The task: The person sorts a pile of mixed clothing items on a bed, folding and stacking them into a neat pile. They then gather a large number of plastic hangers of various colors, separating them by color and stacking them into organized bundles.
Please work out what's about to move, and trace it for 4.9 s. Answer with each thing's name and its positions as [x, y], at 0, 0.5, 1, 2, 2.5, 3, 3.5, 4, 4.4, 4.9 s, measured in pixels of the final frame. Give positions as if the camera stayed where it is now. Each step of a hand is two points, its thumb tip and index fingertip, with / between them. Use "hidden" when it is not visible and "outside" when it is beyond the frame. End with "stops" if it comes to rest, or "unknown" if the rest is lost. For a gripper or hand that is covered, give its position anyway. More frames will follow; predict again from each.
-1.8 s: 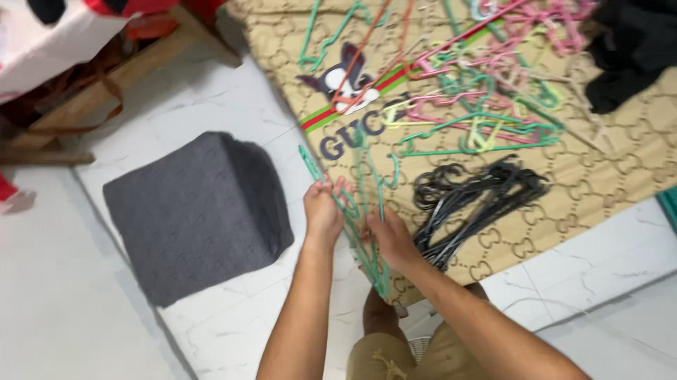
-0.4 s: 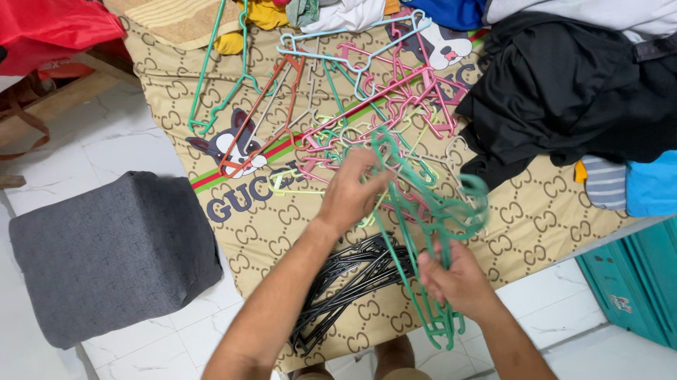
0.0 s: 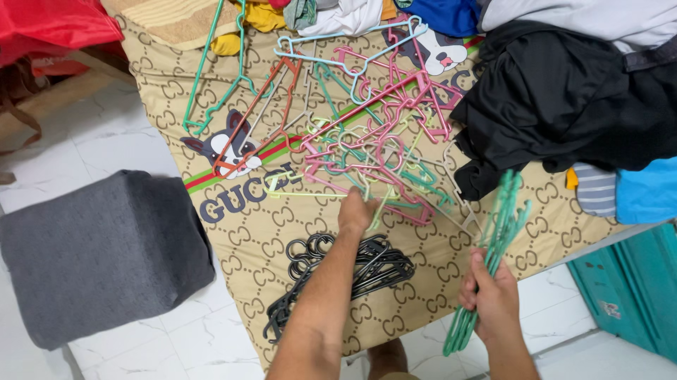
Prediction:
bundle of green hangers: [487, 259] [500, 237] [391, 201] [467, 216] [438, 257] [393, 220] [443, 193] [442, 189] [447, 179] [472, 190]
green plastic hanger: hidden [373, 228] [335, 220] [365, 191] [347, 183] [317, 218] [309, 214] [321, 218] [318, 193] [325, 177]
green plastic hanger: hidden hidden hidden hidden [240, 33] [258, 94] [251, 97] [251, 125] [279, 85] [274, 32]
bundle of pink hangers: [376, 127] [364, 154] [303, 124] [312, 96] stops
left hand: [379, 201]/[362, 197] [360, 218]/[359, 209] [313, 147]/[323, 153] [326, 158]/[303, 135] [344, 197]/[345, 178] [297, 210]/[295, 187] [289, 204]/[286, 185] [292, 208]/[289, 187] [295, 177]/[300, 161] [301, 172]/[301, 146]
right hand: [477, 257]/[472, 257] [453, 264]/[476, 271] [334, 262]/[361, 223] [435, 240]/[450, 246] [428, 269]/[427, 274] [358, 235]/[376, 235] [405, 211]/[417, 223] [389, 199]/[412, 212] [400, 185]/[424, 199] [429, 196]/[429, 212]

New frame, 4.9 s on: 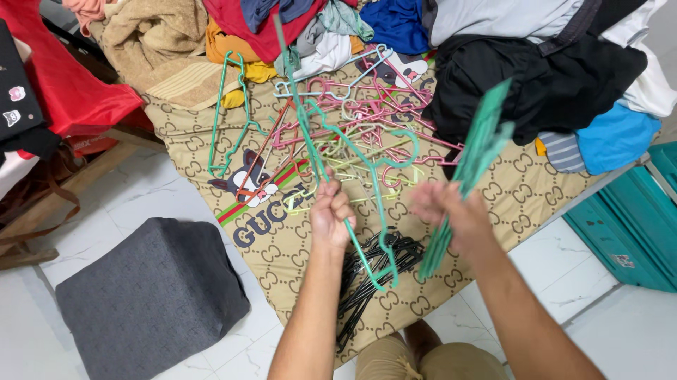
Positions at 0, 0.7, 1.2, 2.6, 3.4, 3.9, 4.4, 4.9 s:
bundle of green hangers: [469, 174] [479, 220] [504, 205] [504, 246] [484, 238] stops
green plastic hanger: [351, 190] [414, 212] hidden hidden hidden hidden hidden hidden
green plastic hanger: [293, 90] [316, 113] [372, 101] hidden hidden hidden hidden hidden
bundle of black hangers: [372, 277] [372, 277] [372, 277] [372, 297] [366, 289] stops
bundle of pale yellow-green hangers: [349, 188] [349, 188] [349, 188] [349, 188] [349, 188] [349, 188] [359, 166] [370, 178]
pale yellow-green hanger: hidden hidden hidden hidden hidden [388, 185] [381, 172] [396, 172]
left hand: [332, 190]/[328, 169] [355, 168]/[331, 163] [360, 189]/[337, 168] [439, 273]/[428, 257] [369, 254]/[363, 249] [358, 208]/[343, 191] [329, 182]/[313, 176] [333, 206]/[318, 198]
right hand: [438, 184]/[441, 196] [461, 239]/[460, 231] [536, 236]/[523, 226] [506, 263]/[506, 269] [452, 238]/[460, 231] [403, 226]/[404, 211] [385, 210]/[383, 184] [414, 202]/[405, 194]

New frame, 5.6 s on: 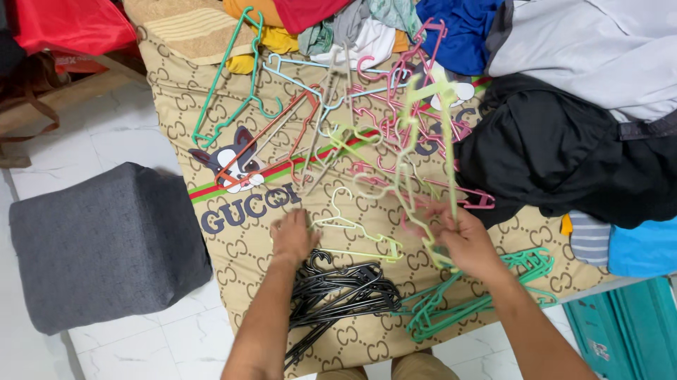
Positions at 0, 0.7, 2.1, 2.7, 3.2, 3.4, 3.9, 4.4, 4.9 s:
bundle of pale yellow-green hangers: [354, 234] [353, 221] [235, 246] [203, 285] [206, 340] outside outside [492, 317] [450, 283]
pale yellow-green hanger: [428, 169] [391, 225] [476, 164] [548, 218] [348, 279] [349, 325] hidden hidden hidden
bundle of pink hangers: [407, 121] [407, 121] [407, 121] [407, 121] [407, 121] [407, 121] [407, 121] [407, 121] [326, 283]
left hand: [319, 234]/[304, 209] [321, 265]/[330, 268] [255, 273]/[260, 273] [247, 299]/[252, 300] [259, 301]/[278, 298] [265, 342]/[292, 332] outside/[414, 363] [367, 321]/[357, 300] [315, 318]/[318, 307]
right hand: [441, 230]/[427, 210] [371, 267]/[377, 258] [474, 156]/[462, 167] [536, 252]/[523, 243] [351, 290]/[336, 297] [344, 352]/[325, 361] [412, 374]/[400, 338] [466, 286]/[480, 294] [431, 260]/[461, 253]

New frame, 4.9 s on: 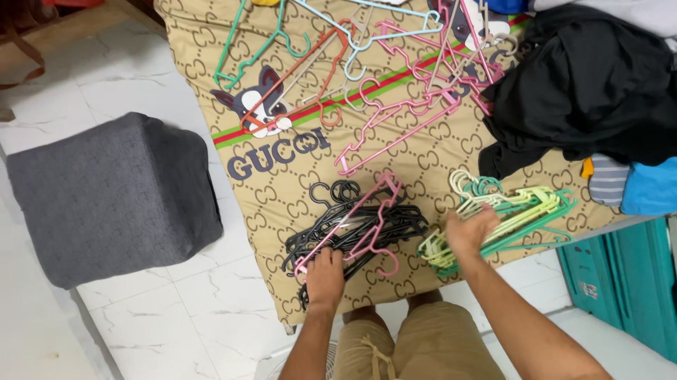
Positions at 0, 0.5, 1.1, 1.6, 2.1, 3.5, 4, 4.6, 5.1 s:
bundle of pink hangers: [354, 227] [303, 185] [351, 220] [423, 196] [352, 166] [333, 178] [361, 174] [353, 247] [387, 299]
pink plastic hanger: [397, 129] [398, 123] [423, 168] hidden hidden hidden hidden hidden hidden
pink plastic hangers: [444, 58] [444, 58] [444, 58] [444, 58] [444, 58] [421, 93] [380, 199] hidden hidden
left hand: [337, 265]/[338, 255] [295, 236]/[297, 227] [289, 208]/[302, 199] [438, 219]/[440, 214] [373, 192]/[372, 200] [351, 193]/[355, 200] [368, 227]/[361, 212] [356, 291]/[359, 277] [390, 330]/[400, 314]
right hand: [449, 211]/[480, 203] [359, 139]/[373, 150] [422, 170]/[422, 179] [424, 235]/[432, 204] [453, 183]/[452, 171] [395, 176]/[394, 123] [358, 204]/[361, 155] [367, 240]/[360, 225] [368, 283]/[374, 269]

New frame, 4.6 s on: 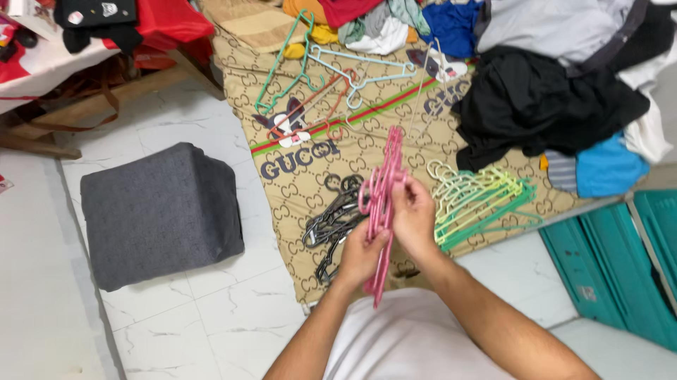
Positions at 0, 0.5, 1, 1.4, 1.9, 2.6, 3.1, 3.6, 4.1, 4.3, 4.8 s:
green plastic hanger: [288, 65] [288, 65] [288, 65] [288, 65] [288, 65] [288, 65] [288, 65] [301, 21] [396, 154] [401, 142] [416, 148]
bundle of black hangers: [336, 227] [336, 227] [336, 227] [336, 227] [372, 209] [374, 216] stops
bundle of pale yellow-green hangers: [471, 198] [471, 198] [471, 198] [471, 198] [471, 198] [471, 198] [471, 198] [471, 198] [471, 198] [471, 198] [476, 214]
bundle of pink hangers: [383, 206] [412, 246] [426, 261] [410, 208] [330, 188] [318, 169] [323, 169] stops
left hand: [388, 233]/[389, 225] [416, 258]/[422, 249] [440, 275]/[438, 273] [393, 248]/[382, 231] [305, 200]/[307, 187] [294, 188]/[295, 173] [298, 115]/[299, 103] [279, 62]/[280, 58] [345, 166]/[349, 175] [359, 165]/[362, 173] [373, 176]/[376, 181]
right hand: [396, 182]/[390, 176] [398, 220]/[401, 213] [429, 215]/[420, 204] [377, 196]/[382, 193] [327, 220]/[337, 207] [335, 165]/[342, 159] [360, 129]/[379, 122] [337, 122]/[353, 119] [356, 188]/[373, 189] [437, 243]/[437, 246] [453, 232]/[472, 246]

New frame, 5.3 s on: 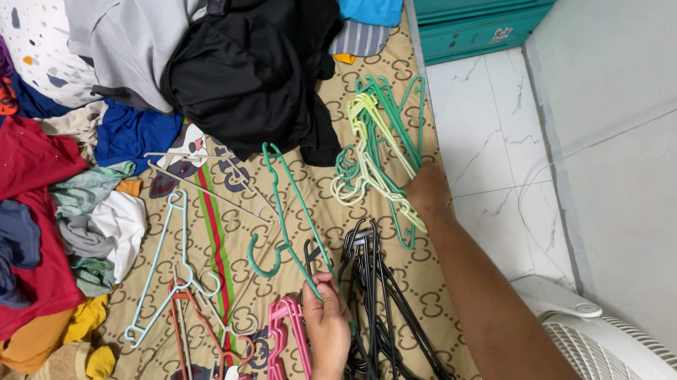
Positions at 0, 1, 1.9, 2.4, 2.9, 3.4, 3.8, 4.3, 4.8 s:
bundle of green hangers: [394, 148] [400, 170] [350, 189] stops
green plastic hanger: [294, 222] [406, 204] hidden hidden hidden hidden hidden hidden hidden
bundle of pale yellow-green hangers: [381, 164] [420, 162] [364, 188] stops
orange plastic hanger: [199, 338] [199, 338] [212, 357] [212, 351] [197, 379] outside [249, 344] [270, 296] [294, 321]
light blue plastic hanger: [167, 269] [167, 269] [167, 269] [167, 269] [167, 269] [182, 249] [176, 278] [258, 276] [285, 328]
thin beige hanger: [203, 322] [203, 322] [203, 322] [203, 336] [184, 369] outside [226, 356] [250, 304] [276, 328]
thin beige hanger: [215, 182] [215, 182] [215, 182] [215, 182] [215, 182] [215, 182] [215, 182] [215, 182] [204, 209]
left hand: [323, 282]/[332, 278] [395, 199]/[403, 201] [223, 372]/[200, 369] [198, 377]/[196, 362] outside/[205, 373] [198, 331]/[181, 312] [206, 371]/[208, 355] [214, 351]/[226, 325] [244, 235]/[234, 221]
right hand: [412, 180]/[423, 173] [418, 196]/[416, 185] [332, 258]/[328, 234] [251, 342]/[248, 329] [198, 355]/[199, 334] [232, 341]/[231, 368] [252, 293]/[252, 262] [283, 251]/[283, 250] [317, 276]/[320, 283]

